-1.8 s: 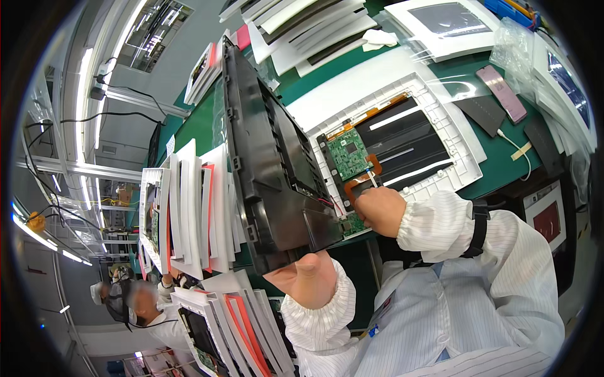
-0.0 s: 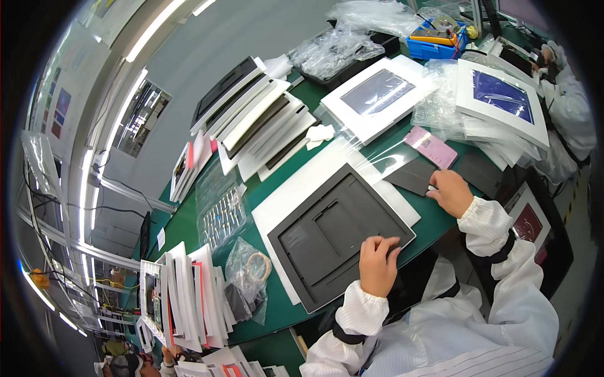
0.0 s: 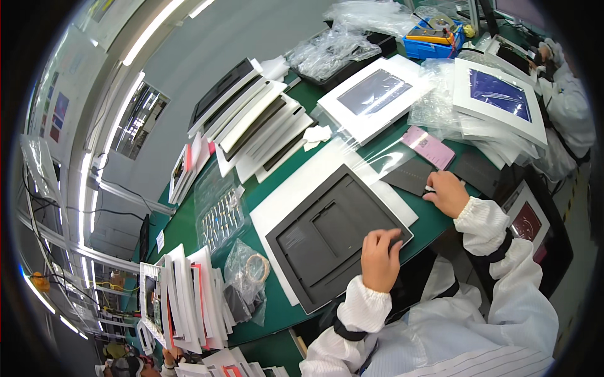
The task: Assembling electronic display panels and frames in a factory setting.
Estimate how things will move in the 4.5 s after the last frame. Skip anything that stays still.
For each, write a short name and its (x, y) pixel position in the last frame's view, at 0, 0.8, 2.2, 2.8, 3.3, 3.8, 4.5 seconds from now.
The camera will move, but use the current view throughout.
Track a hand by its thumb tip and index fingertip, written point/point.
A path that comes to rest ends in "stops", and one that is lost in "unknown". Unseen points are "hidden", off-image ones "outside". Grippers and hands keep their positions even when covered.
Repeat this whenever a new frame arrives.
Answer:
flat dark battery pack: (410, 176) (385, 170) (340, 230) (340, 229) (330, 229) (332, 230) (338, 226)
white charging cable: (429, 189) (428, 186) (451, 194) stops
left hand: (400, 242)/(397, 229) (391, 181)/(392, 184) (335, 233)/(320, 216) (335, 231)/(322, 216) (323, 227)/(302, 200) (322, 223)/(306, 203) (325, 218)/(308, 199)
right hand: (428, 193)/(432, 184) (428, 192)/(426, 183) (341, 221)/(330, 206) (341, 221)/(332, 207) (324, 215)/(318, 190) (326, 216)/(324, 190) (335, 207)/(324, 184)

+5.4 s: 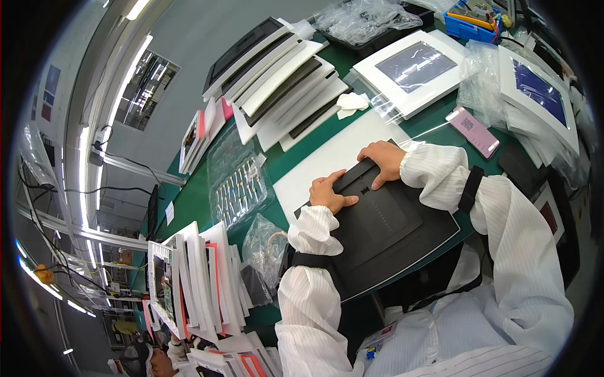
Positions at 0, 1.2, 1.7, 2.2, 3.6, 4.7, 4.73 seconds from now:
flat dark battery pack: (520, 167) (514, 164) (516, 163) (503, 152) (435, 169) (448, 169) (447, 169)
white charging cable: (496, 184) (496, 184) (496, 184) (496, 184) (472, 177) (473, 183) (472, 183)
left hand: (356, 201)/(343, 173) (447, 171)/(445, 146) (447, 165)/(443, 145) (507, 165)/(495, 151) (421, 147)/(412, 144) (430, 147)/(423, 141) (431, 148)/(423, 141)
right hand: (377, 186)/(364, 159) (513, 189)/(524, 154) (516, 188)/(525, 150) (505, 184)/(502, 142) (476, 179)/(473, 181) (472, 185)/(469, 185) (471, 185)/(468, 185)

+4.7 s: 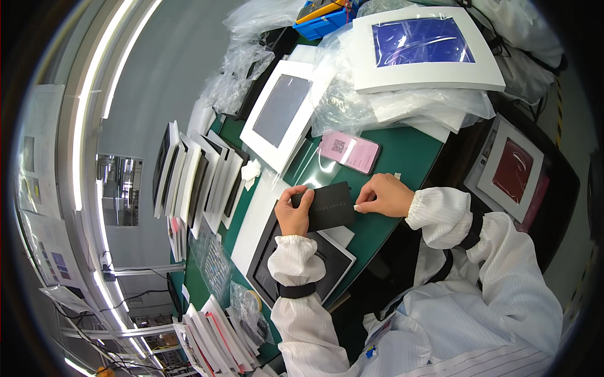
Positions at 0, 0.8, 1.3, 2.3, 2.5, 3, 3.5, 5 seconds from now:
white display frame: (302, 259) (302, 259) (303, 260) (284, 260) (262, 245) (223, 238) (290, 249) (280, 260)
large black back cover: (323, 262) (323, 262) (298, 263) (274, 263) (251, 250) hidden hidden hidden
flat dark battery pack: (327, 206) (323, 197) (315, 208) stops
white charging cable: (357, 207) (376, 202) (386, 199) stops
left hand: (310, 192)/(304, 187) (291, 189)/(275, 181) (289, 318)/(285, 317) (253, 320)/(257, 309) (253, 298)/(241, 289) (213, 286)/(218, 281) (263, 282)/(268, 282) (374, 298)/(373, 292)
right hand: (360, 208)/(363, 205) (347, 213)/(327, 177) (356, 253)/(322, 239) (320, 222)/(300, 223) (274, 205)/(264, 197) (223, 191)/(226, 187) (293, 209)/(302, 205) (402, 245)/(413, 251)

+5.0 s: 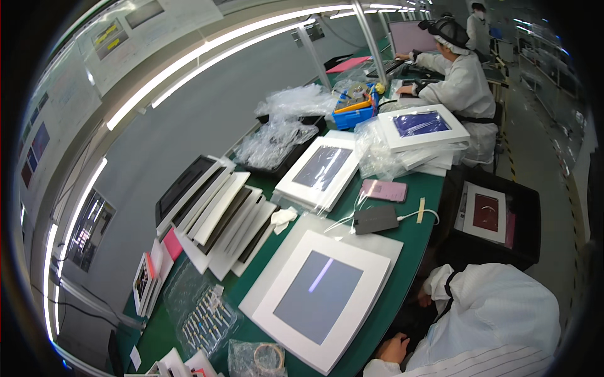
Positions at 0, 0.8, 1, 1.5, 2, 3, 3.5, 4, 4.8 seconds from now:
left hand: (408, 338)/(403, 337) (404, 339)/(400, 336) (401, 339)/(397, 336) (395, 334)/(392, 328) (401, 333)/(398, 327) (404, 335)/(401, 329) (404, 335)/(401, 329) (405, 335)/(402, 330) (398, 338)/(394, 332)
right hand: (410, 302)/(420, 306) (407, 322)/(412, 311) (404, 329)/(406, 320) (400, 336)/(402, 328) (404, 338)/(406, 331) (408, 335)/(410, 330) (410, 335)/(411, 330) (413, 334)/(412, 329) (417, 309)/(415, 312)

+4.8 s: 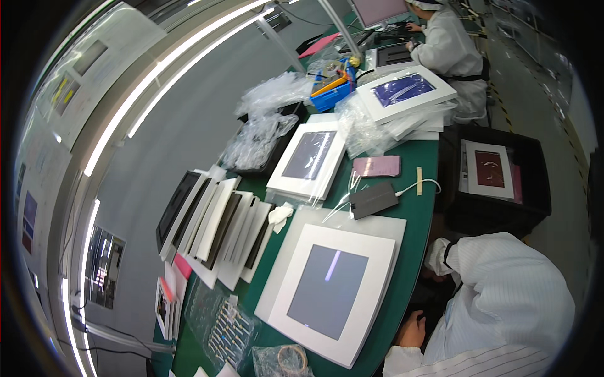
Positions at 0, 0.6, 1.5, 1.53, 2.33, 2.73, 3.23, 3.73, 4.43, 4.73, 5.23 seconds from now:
left hand: (426, 316)/(422, 309) (432, 318)/(427, 312) (428, 310)/(419, 297) (428, 310)/(419, 297) (432, 318)/(433, 314) (429, 320)/(431, 316) (433, 320)/(435, 316) (432, 319)/(433, 316) (431, 308)/(431, 308) (434, 301)/(435, 303) (440, 303)/(437, 305)
right hand: (443, 282)/(441, 285) (433, 319)/(433, 313) (430, 313)/(431, 310) (431, 313)/(431, 310) (436, 316)/(434, 318) (433, 316)/(431, 319) (435, 314)/(435, 316) (435, 316)/(436, 317) (442, 284)/(442, 279) (438, 278)/(440, 272) (431, 277)/(439, 277)

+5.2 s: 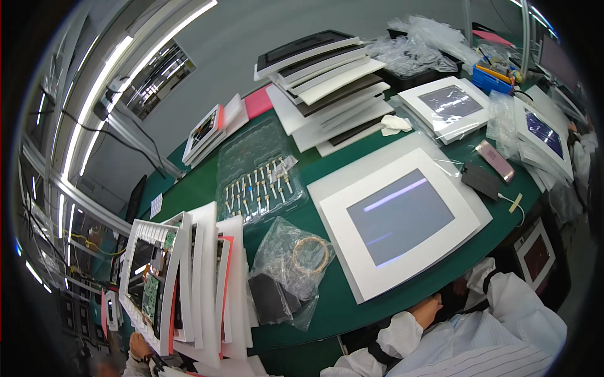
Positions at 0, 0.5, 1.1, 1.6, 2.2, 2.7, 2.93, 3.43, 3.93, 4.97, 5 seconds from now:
white display frame: (450, 104) (450, 104) (450, 104) (450, 104) (450, 104) (434, 110) (449, 102) (443, 97) (443, 86) (533, 195) (532, 198)
left hand: (438, 305)/(435, 304) (425, 303)/(423, 302) (411, 298)/(410, 294) (417, 314)/(417, 304) (332, 301)/(325, 300) (340, 311)/(329, 312) (343, 306)/(334, 307) (340, 306)/(329, 307) (334, 307)/(322, 306) (500, 231)/(486, 207) (501, 234)/(485, 210)
right hand: (436, 279)/(440, 284) (443, 282)/(442, 292) (461, 282)/(453, 288) (475, 281)/(468, 282) (466, 135)/(465, 122) (470, 126)/(475, 128) (479, 119)/(481, 120) (466, 101)/(468, 102) (460, 81)/(462, 81) (543, 217)/(551, 219) (542, 221)/(550, 223)

